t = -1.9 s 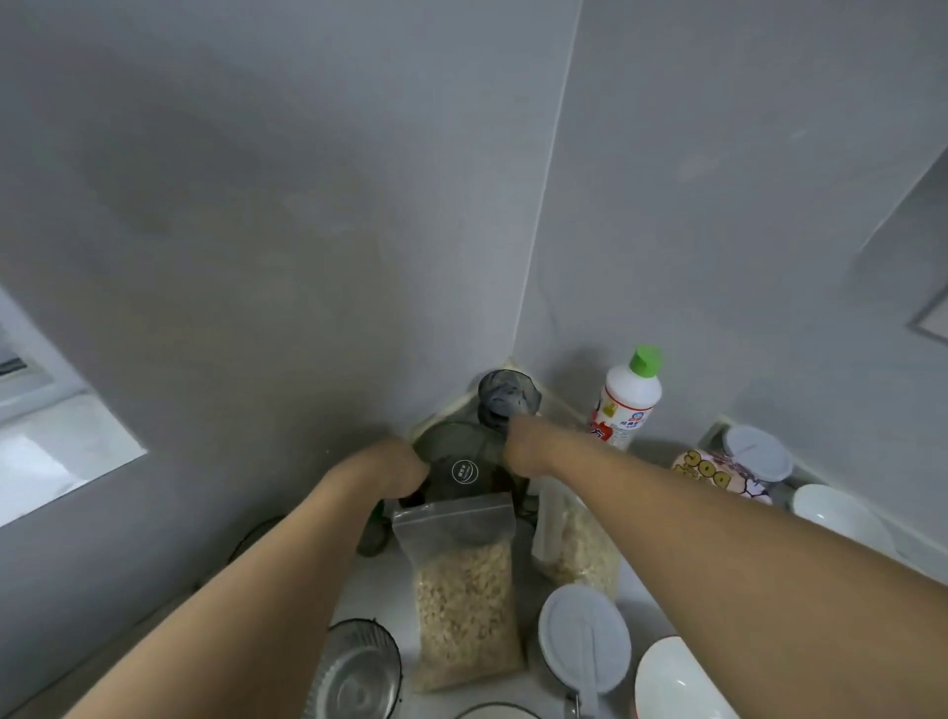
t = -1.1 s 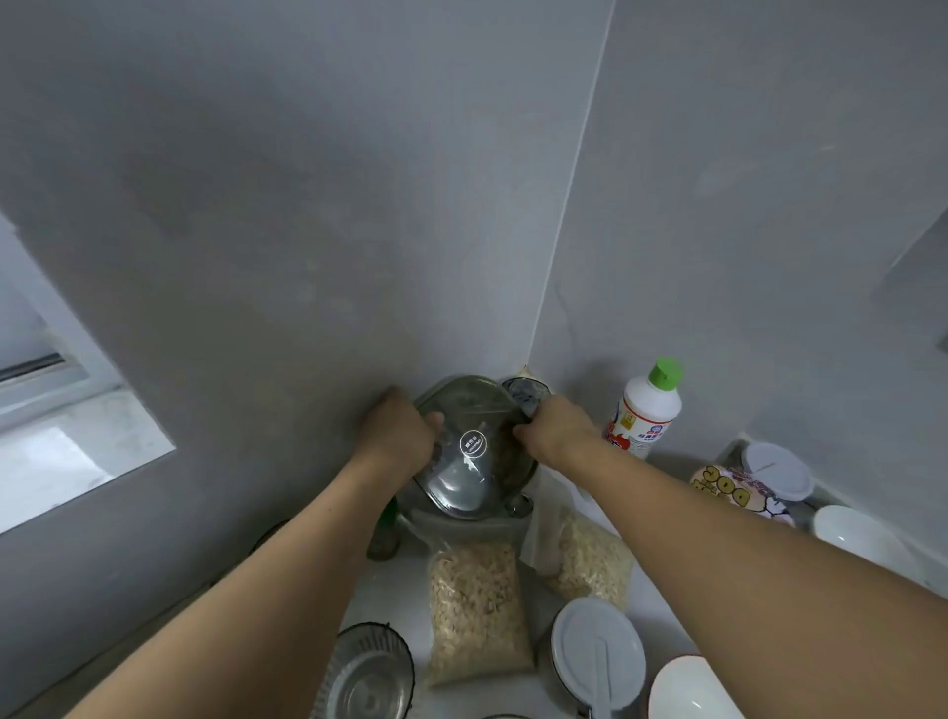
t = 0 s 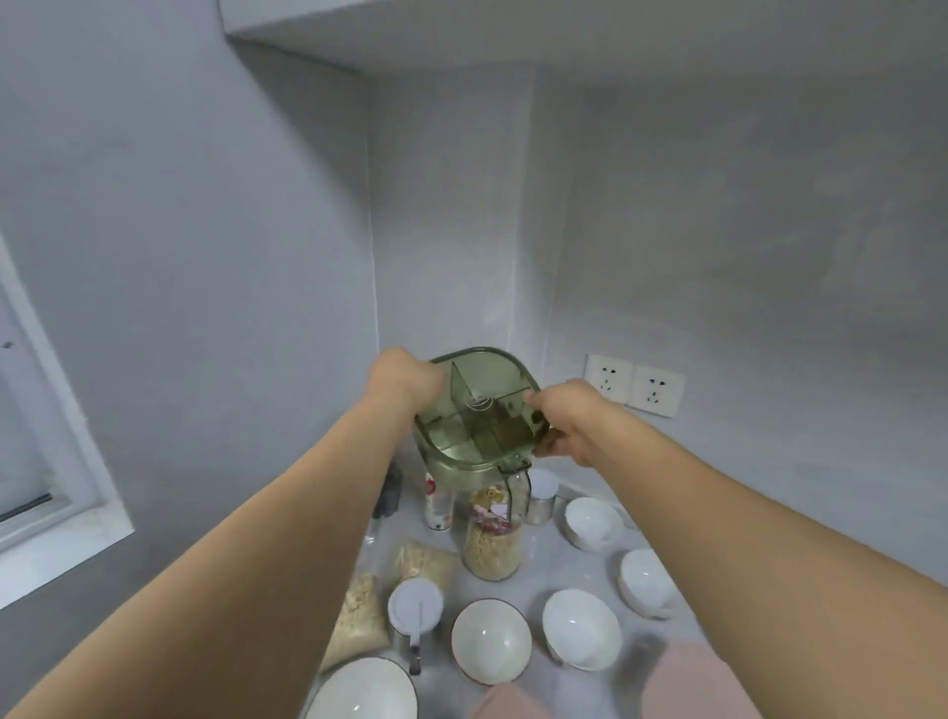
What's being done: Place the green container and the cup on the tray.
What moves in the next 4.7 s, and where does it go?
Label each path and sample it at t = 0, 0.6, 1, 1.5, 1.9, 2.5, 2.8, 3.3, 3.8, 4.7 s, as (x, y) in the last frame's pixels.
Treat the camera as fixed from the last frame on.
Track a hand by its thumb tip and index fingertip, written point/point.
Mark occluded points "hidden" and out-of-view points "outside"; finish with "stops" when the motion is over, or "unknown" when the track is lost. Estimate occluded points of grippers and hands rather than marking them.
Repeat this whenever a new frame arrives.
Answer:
green lidded seasoning container: (478, 417) outside hidden hidden hidden outside outside outside outside outside
left hand: (437, 368)/(421, 374) outside unknown
right hand: (525, 400)/(527, 409) outside unknown

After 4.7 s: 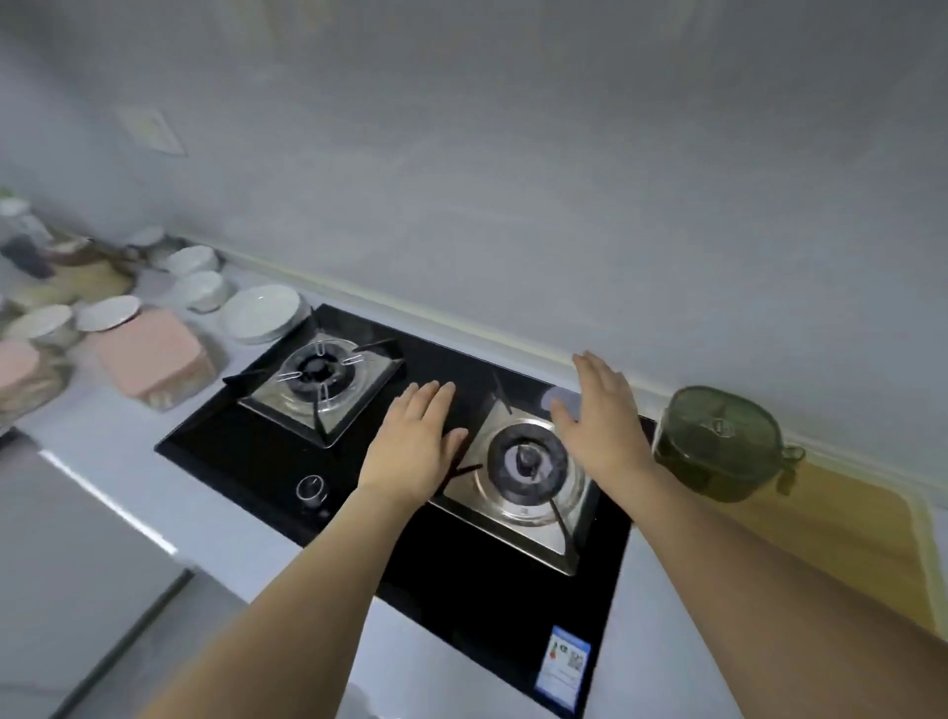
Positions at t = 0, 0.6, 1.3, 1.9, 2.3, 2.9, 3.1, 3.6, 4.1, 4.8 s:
green ribbed cup: hidden outside outside outside outside outside outside outside outside (28, 205)
clear gray ribbed cup: hidden outside outside outside outside outside outside outside outside (51, 251)
left hand: (461, 421)/(445, 377) (61, 410)/(43, 372) outside outside outside outside outside outside outside outside/(29, 180)
right hand: (553, 393)/(576, 347) (155, 388)/(172, 331) outside outside outside outside outside outside outside outside/(53, 212)

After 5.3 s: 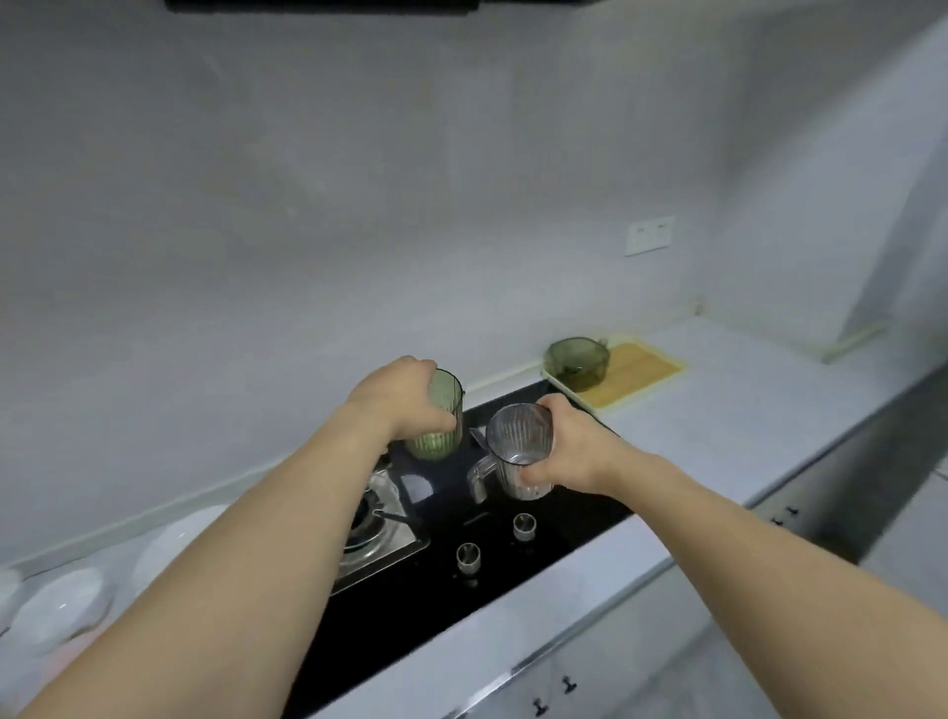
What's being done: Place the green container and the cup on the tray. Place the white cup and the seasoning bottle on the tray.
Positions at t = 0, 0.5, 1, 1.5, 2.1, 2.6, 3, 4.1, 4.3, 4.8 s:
green ribbed cup: (436, 414) (587, 366) (607, 317) (626, 306) (623, 301) (616, 321) (609, 335) stops
clear gray ribbed cup: (521, 449) (651, 406) (668, 340) (675, 329) (659, 327) (640, 328) (640, 329) (645, 312) stops
left hand: (450, 420)/(434, 383) (601, 367)/(585, 329) (620, 311)/(606, 281) (637, 299)/(620, 277) (633, 297)/(614, 276) (628, 316)/(609, 301) (620, 332)/(609, 316) (600, 307)/(591, 304) (586, 307)/(575, 303) (502, 336)/(484, 326)
right hand: (517, 478)/(531, 408) (643, 425)/(665, 373) (660, 355)/(678, 322) (669, 342)/(684, 319) (653, 342)/(662, 323) (633, 348)/(639, 324) (628, 348)/(639, 328) (632, 330)/(644, 307) (620, 322)/(626, 300) (547, 346)/(541, 316)

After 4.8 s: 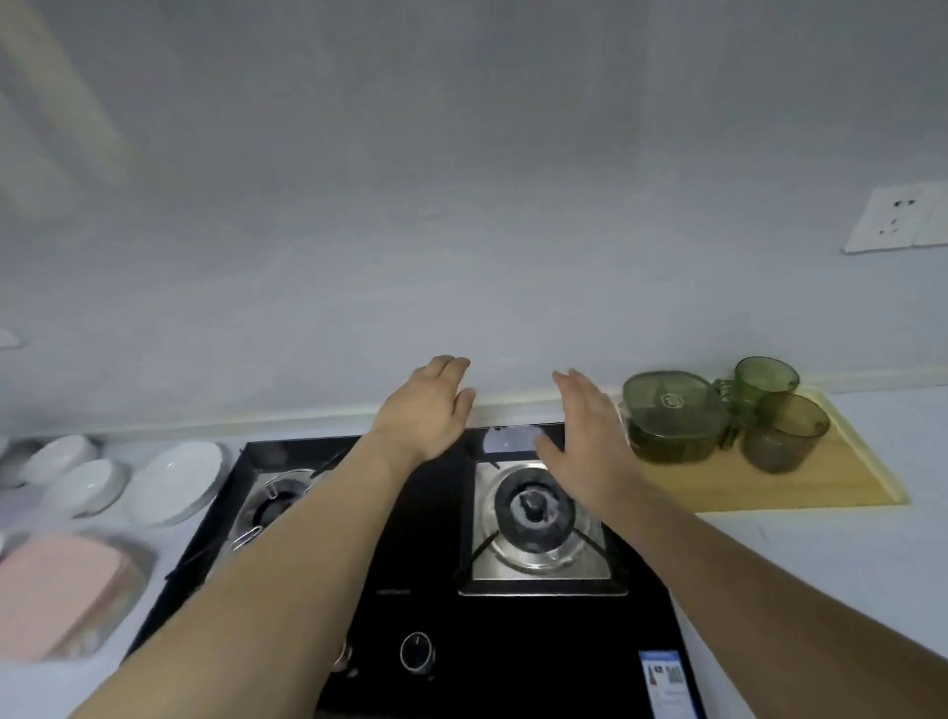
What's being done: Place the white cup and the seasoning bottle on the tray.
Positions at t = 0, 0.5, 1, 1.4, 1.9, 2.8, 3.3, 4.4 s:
left hand: (468, 385)/(464, 355) outside outside outside outside outside outside outside
right hand: (536, 426)/(556, 367) (25, 643)/(48, 535) outside outside outside outside outside outside

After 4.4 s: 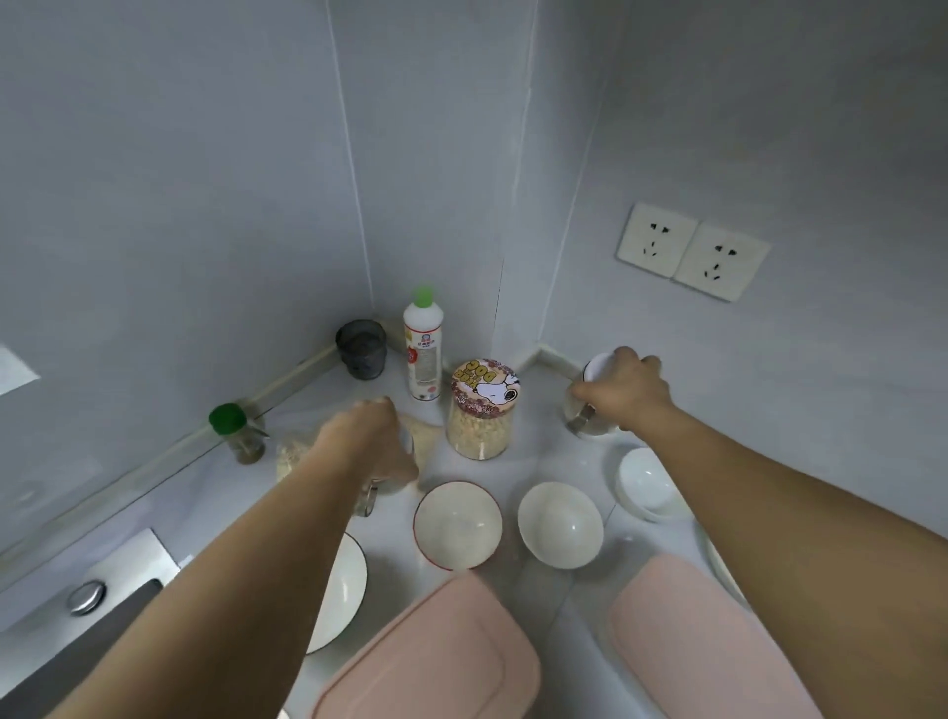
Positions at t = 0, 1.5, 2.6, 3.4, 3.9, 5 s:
white-lidded glass jar with handle: (388, 467) hidden hidden hidden outside hidden
white-lidded glass jar with handle: (597, 396) hidden hidden hidden hidden outside

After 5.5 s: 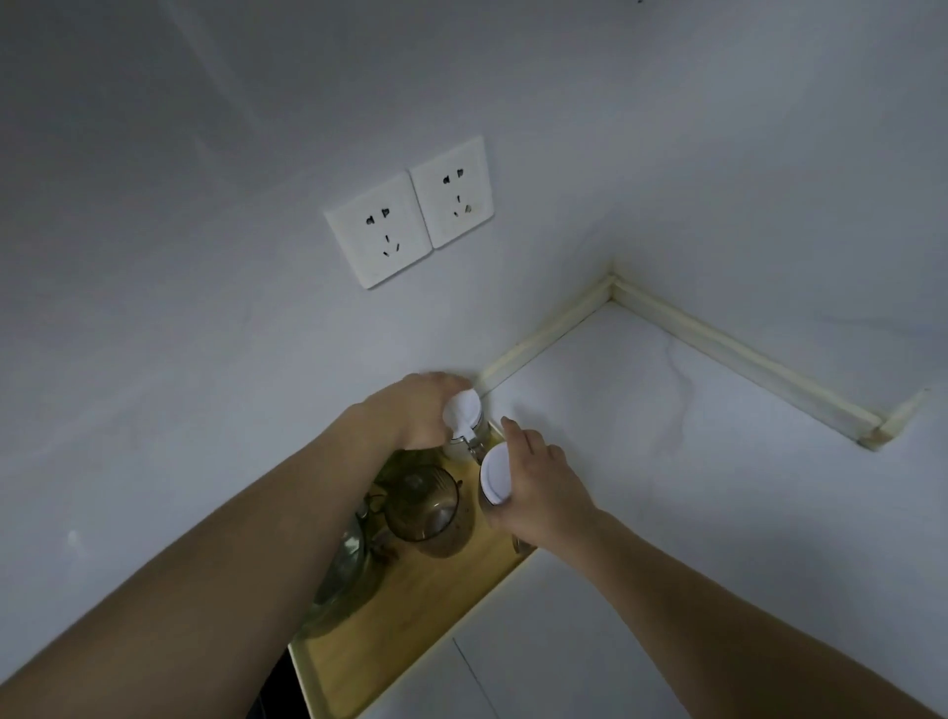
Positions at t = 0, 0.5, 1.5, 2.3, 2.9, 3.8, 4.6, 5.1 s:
white-lidded glass jar with handle: (462, 420) (463, 421) (465, 420) (457, 400) (457, 400) (457, 400) hidden hidden
white-lidded glass jar with handle: (501, 483) (492, 478) (493, 469) (499, 461) (500, 461) (456, 564) hidden hidden
left hand: (447, 429)/(467, 381) (457, 434)/(473, 378) (455, 400)/(461, 370) (500, 486)/(490, 416) (495, 481)/(488, 415) outside/(87, 651) unknown
right hand: (483, 504)/(503, 413) (479, 502)/(498, 408) (485, 497)/(521, 439) (525, 460)/(547, 455) (530, 462)/(548, 461) (257, 644)/(260, 541) unknown

